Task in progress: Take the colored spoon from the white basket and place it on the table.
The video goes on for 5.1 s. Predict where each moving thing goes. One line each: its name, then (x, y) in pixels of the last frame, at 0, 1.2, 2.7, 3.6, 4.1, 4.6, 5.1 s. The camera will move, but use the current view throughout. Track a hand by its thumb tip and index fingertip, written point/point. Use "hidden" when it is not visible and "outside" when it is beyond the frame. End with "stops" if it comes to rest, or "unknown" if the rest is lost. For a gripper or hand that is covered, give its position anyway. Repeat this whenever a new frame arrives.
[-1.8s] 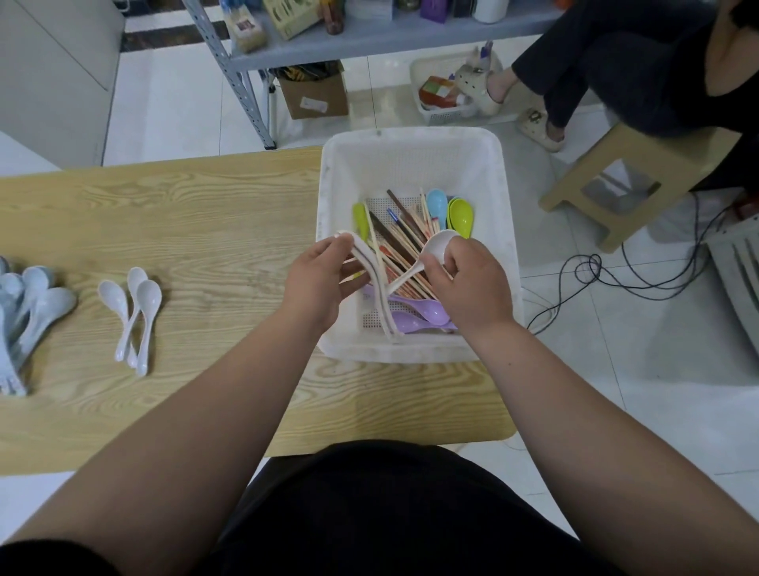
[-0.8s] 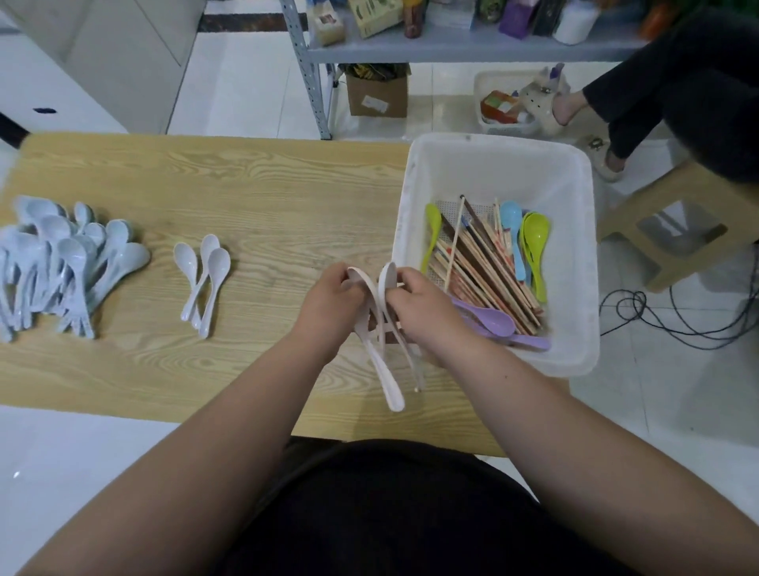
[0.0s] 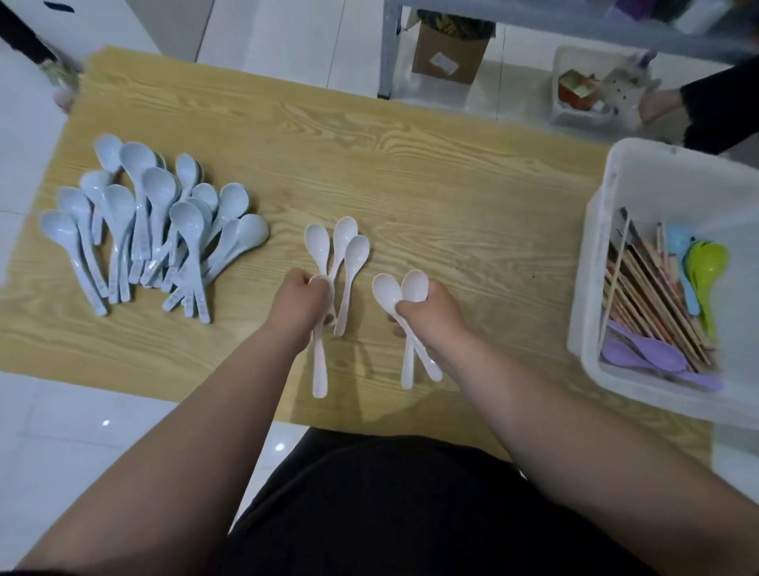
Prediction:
white ceramic spoon: (319, 333) (308, 272) (310, 293) stops
pair of white ceramic spoons: (408, 321) (371, 279) stops
bunch of green plastic spoons: (704, 278) (704, 278) (704, 278) (711, 262) (699, 267) (706, 277) (619, 293)
left hand: (318, 282)/(319, 287) (321, 304)/(309, 285) (614, 390)/(632, 369) (607, 288)/(601, 272) (620, 288)/(625, 276) (642, 301)/(641, 291) (600, 297)/(604, 288)
right hand: (401, 304)/(407, 289) (370, 328)/(367, 295) (680, 401)/(660, 386) (695, 290)/(688, 275) (703, 293)/(694, 267) (721, 305)/(735, 269) (621, 310)/(625, 297)

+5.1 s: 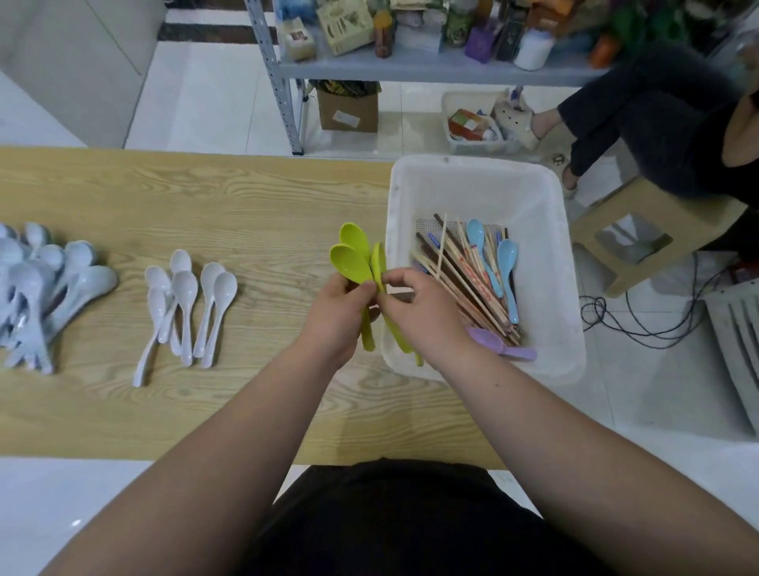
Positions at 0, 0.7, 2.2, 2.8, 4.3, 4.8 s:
white ceramic spoon: (153, 330) (153, 330) (131, 306) (130, 318) stops
pair of white ceramic spoons: (213, 309) (213, 309) (185, 284) (187, 295) stops
bunch of green plastic spoons: (368, 279) (269, 337) (271, 280) (271, 293) stops
purple plastic spoon: (512, 352) (512, 352) (512, 352) (512, 352) (512, 352) (478, 350)
pair of blue plastic spoons: (495, 264) (495, 264) (495, 264) (495, 264) (493, 245) (496, 255)
left hand: (371, 287)/(376, 279) (266, 336)/(267, 331) (195, 321)/(181, 287) (311, 352)/(326, 330) (450, 343)/(445, 341) (455, 342)/(449, 332)
right hand: (377, 294)/(377, 282) (274, 347)/(272, 333) (247, 317)/(253, 285) (353, 358)/(339, 339) (504, 275)/(494, 271) (503, 281)/(500, 268)

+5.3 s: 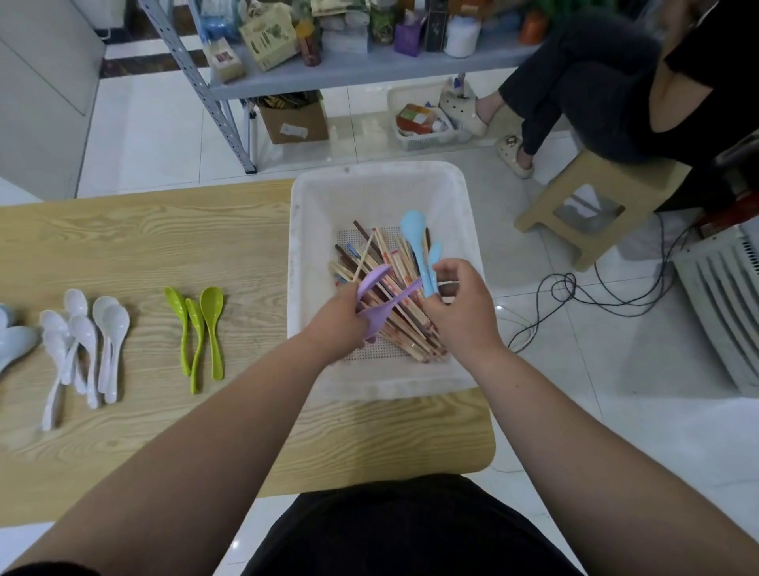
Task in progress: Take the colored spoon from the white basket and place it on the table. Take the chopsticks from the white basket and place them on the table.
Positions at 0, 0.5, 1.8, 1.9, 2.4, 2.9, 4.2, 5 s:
purple plastic spoon: (370, 281) (352, 311) (182, 387) (175, 389) (170, 385) (156, 335) (162, 337) (162, 337)
purple plastic spoon: (385, 308) (379, 280) (206, 385) (197, 391) (184, 388) (225, 333) (206, 328) (206, 328)
pair of blue plastic spoons: (422, 255) (373, 291) (210, 363) (204, 365) (193, 368) (235, 318) (207, 335) (207, 335)
left hand: (376, 311)/(378, 298) (376, 318)/(380, 298) (194, 378)/(205, 382) (187, 386)/(195, 390) (180, 385)/(193, 384) (150, 341)/(158, 333) (176, 390)/(187, 354) (362, 367)/(335, 330)
right hand: (429, 291)/(435, 269) (389, 341)/(378, 312) (213, 374)/(208, 378) (205, 379)/(200, 379) (194, 376)/(186, 378) (240, 329)/(234, 324) (205, 379)/(216, 365) (412, 363)/(433, 367)

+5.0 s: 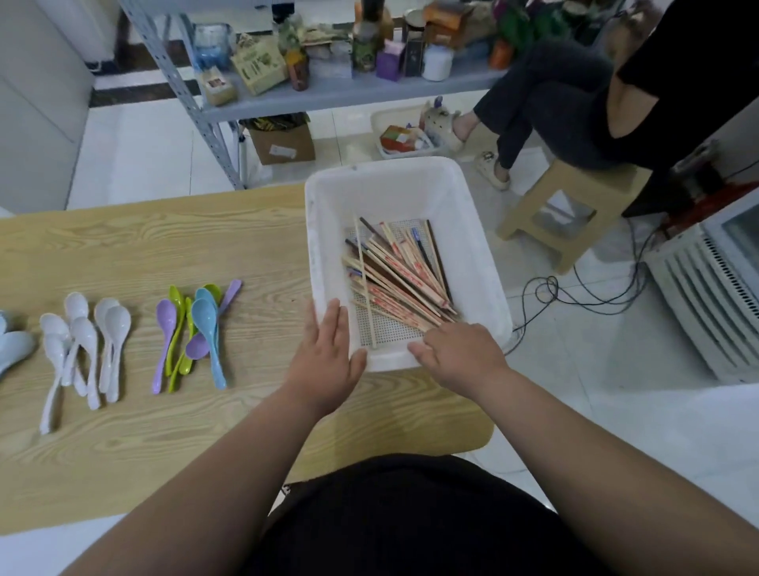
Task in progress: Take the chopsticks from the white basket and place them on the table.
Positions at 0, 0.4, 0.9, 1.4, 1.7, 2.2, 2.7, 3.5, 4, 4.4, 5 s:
small bundle of wooden chopsticks: (394, 303) (394, 303) (394, 303) (383, 288) (386, 286) (387, 282) (395, 284) (402, 275) (323, 285) (262, 379) (280, 382)
left hand: (365, 346)/(336, 317) (408, 353)/(384, 351) (413, 348)/(392, 336) (414, 349)/(391, 337) (414, 349)/(391, 338) (414, 348)/(390, 337) (413, 349)/(389, 338) (411, 337)/(396, 336) (327, 276)/(337, 284) (272, 363)/(268, 365) (292, 373)/(266, 354)
right hand: (412, 339)/(430, 347) (426, 329)/(438, 336) (409, 310)/(408, 285) (404, 310)/(397, 280) (409, 296)/(402, 286) (413, 294)/(410, 283) (418, 292)/(415, 285) (423, 293)/(420, 290) (332, 316)/(342, 316) (334, 348)/(354, 331) (335, 350)/(357, 330)

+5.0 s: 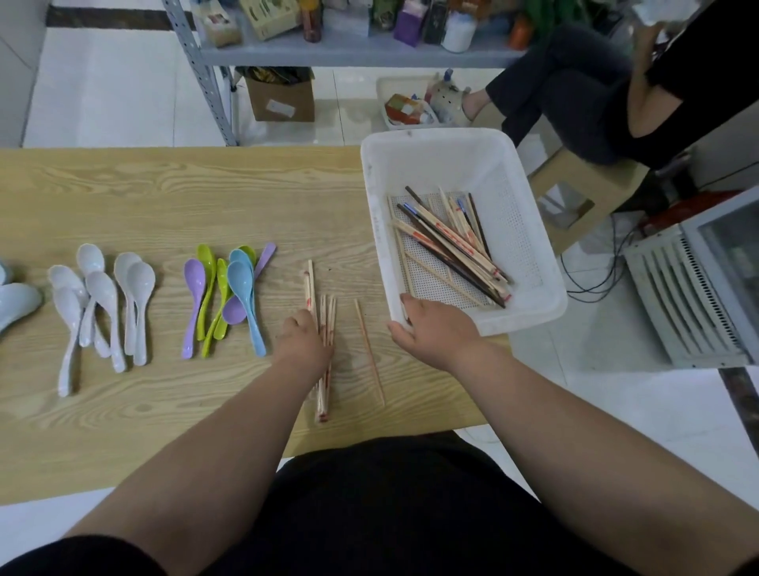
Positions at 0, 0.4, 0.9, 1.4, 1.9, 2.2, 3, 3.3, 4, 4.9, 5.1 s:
small bundle of wooden chopsticks: (321, 350) (323, 346) (356, 306) stops
thick bundle of mixed chopsticks: (453, 249) (453, 249) (453, 249) (450, 238) (448, 245) (447, 247) (423, 205) (353, 234) (326, 328) (334, 327) (353, 325)
left hand: (331, 342)/(303, 321) (332, 338)/(302, 314) (448, 247)/(443, 235) (465, 257)/(427, 249) (456, 264)/(454, 257) (457, 269)/(453, 260) (428, 232)/(430, 218) (364, 259)/(360, 249) (316, 347)/(303, 341) (314, 347)/(316, 322) (360, 308)/(358, 282)
right hand: (391, 320)/(406, 302) (419, 303)/(415, 292) (488, 280)/(479, 253) (476, 280)/(472, 267) (462, 276)/(465, 257) (464, 282)/(464, 265) (449, 235)/(445, 222) (372, 267)/(360, 253) (342, 355)/(343, 329) (347, 366)/(333, 340) (405, 323)/(392, 312)

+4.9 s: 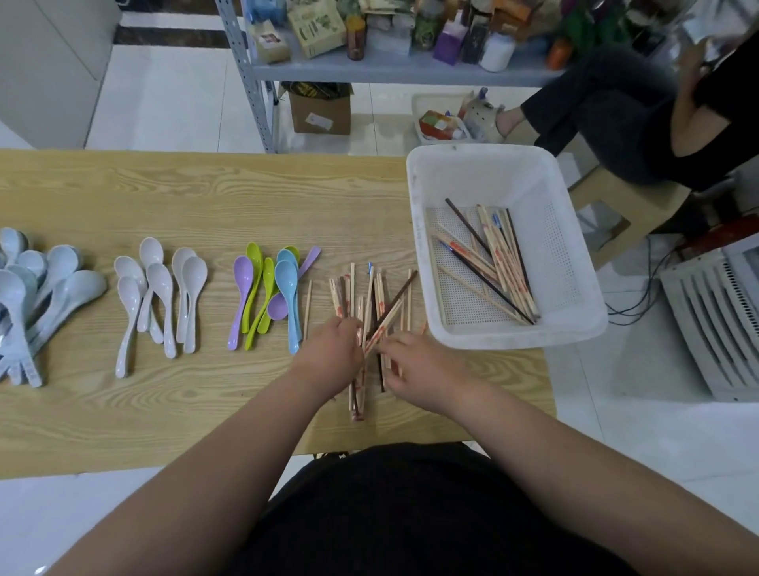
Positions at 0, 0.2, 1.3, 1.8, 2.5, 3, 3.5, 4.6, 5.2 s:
thick bundle of mixed chopsticks: (375, 328) (396, 327) (398, 305) stops
bundle of light wooden chopsticks: (504, 266) (504, 266) (480, 248) (480, 256) (457, 260) (366, 301) (365, 340) (359, 308) (359, 308)
bundle of dark and light chopsticks: hidden hidden hidden hidden (473, 253) (473, 253) (473, 253) (467, 259) (466, 267)
left hand: (355, 346)/(356, 323) (402, 310)/(401, 286) (483, 299)/(464, 289) (489, 277)/(488, 279) (458, 235)/(460, 241) (370, 272)/(375, 278) (378, 325)/(354, 316) (473, 289)/(446, 266) (487, 281)/(476, 290)
right hand: (388, 366)/(374, 340) (447, 327)/(434, 316) (497, 280)/(500, 255) (501, 274)/(497, 277) (515, 265)/(503, 273) (483, 296)/(482, 289) (481, 299)/(480, 289) (493, 293)/(498, 280) (495, 287)/(491, 290)

